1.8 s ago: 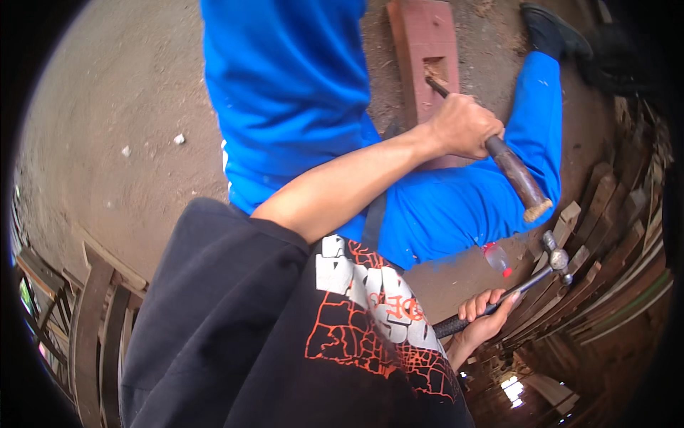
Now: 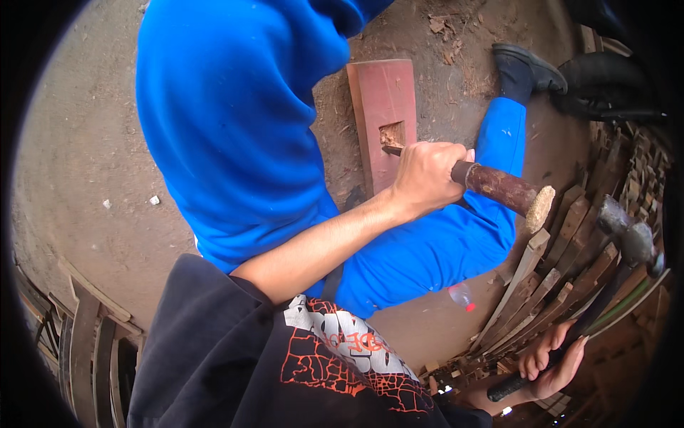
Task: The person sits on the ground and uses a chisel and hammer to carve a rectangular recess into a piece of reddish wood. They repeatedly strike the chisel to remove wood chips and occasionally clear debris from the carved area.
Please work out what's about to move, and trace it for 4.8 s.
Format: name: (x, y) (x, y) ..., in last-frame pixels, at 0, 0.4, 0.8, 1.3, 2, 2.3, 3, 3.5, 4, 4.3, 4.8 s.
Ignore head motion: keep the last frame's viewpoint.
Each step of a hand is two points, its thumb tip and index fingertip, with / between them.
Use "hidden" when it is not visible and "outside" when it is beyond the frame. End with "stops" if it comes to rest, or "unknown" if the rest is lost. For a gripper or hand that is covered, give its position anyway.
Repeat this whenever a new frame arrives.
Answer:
wooden-handled chisel: (466, 174) (474, 154) (474, 157) (475, 172) (449, 230) (452, 207) (457, 171) (466, 172) (466, 197) (427, 244) (436, 235)
ball-peen hammer with black grip: (591, 317) (617, 319) (594, 392) hidden (480, 324) (547, 326) (595, 379) hidden (579, 376) (434, 313) (451, 284)
left hand: (474, 162)/(458, 167) (477, 152)/(466, 148) (479, 156)/(469, 152) (468, 169)/(464, 167) (456, 217)/(445, 217) (457, 195)/(448, 196) (461, 171)/(459, 162) (458, 171)/(462, 159) (456, 191)/(455, 186) (428, 225)/(423, 220) (448, 218)/(432, 221)
right hand: (587, 341)/(558, 345) (615, 338)/(586, 350) unknown

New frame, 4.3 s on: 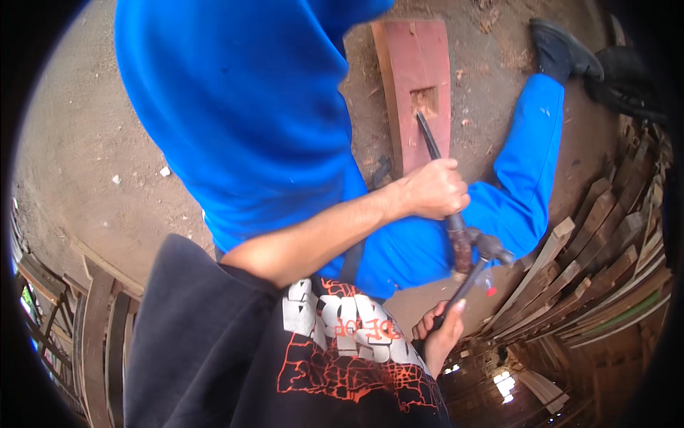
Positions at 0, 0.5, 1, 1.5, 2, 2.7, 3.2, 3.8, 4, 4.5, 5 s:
wooden-handled chisel: (454, 221) (464, 212) (434, 112) (377, 4) (396, 14) hidden outside outside outside outside outside
ball-peen hammer with black grip: (457, 297) (469, 265) (453, 242) (442, 226) (460, 148) (492, 145) stops
reddish wood block with recess: (418, 108) (418, 108) (418, 108) (418, 108) (418, 108) (431, 107) (467, 107) (411, 102) (410, 93) (403, 97) (403, 97)
left hand: (456, 201)/(451, 195) (478, 193)/(461, 196) (487, 115)/(466, 125) (396, 23)/(379, 6) (399, 26)/(382, 1) unknown
right hand: (469, 299)/(441, 309) (474, 286)/(450, 278) (445, 246)/(434, 253) (433, 222)/(428, 233) (441, 168)/(465, 159) (423, 154)/(445, 112) (430, 126)/(480, 120) (372, 110)/(399, 81) (370, 91)/(383, 71) (388, 103)/(394, 73) (394, 99)/(397, 77)

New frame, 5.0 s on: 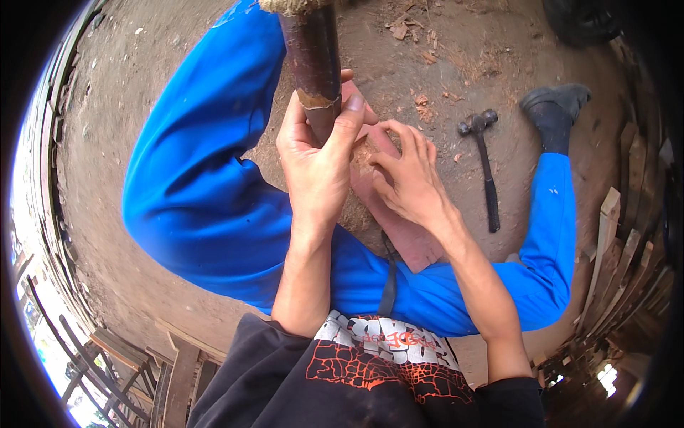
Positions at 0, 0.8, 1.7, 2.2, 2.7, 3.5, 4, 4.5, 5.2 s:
wooden-handled chisel: (322, 110) (318, 110) (313, 108) (316, 107) (463, 221) (434, 239) (491, 283) (429, 244) (406, 199)
left hand: (360, 98)/(346, 76) (355, 101)/(340, 77) (353, 102)/(333, 72) (352, 107)/(336, 82) (452, 224)/(459, 200) (344, 131)/(346, 108) (341, 132)/(332, 105) (337, 126)/(330, 102) (362, 121)/(368, 96)
right hand: (380, 177)/(378, 158) (371, 174)/(373, 158) (368, 157)/(368, 153) (384, 167)/(393, 173) (496, 256)/(521, 207) (420, 245)/(409, 231) (573, 377)/(513, 352) (498, 252)/(401, 236) (403, 204)/(377, 171)

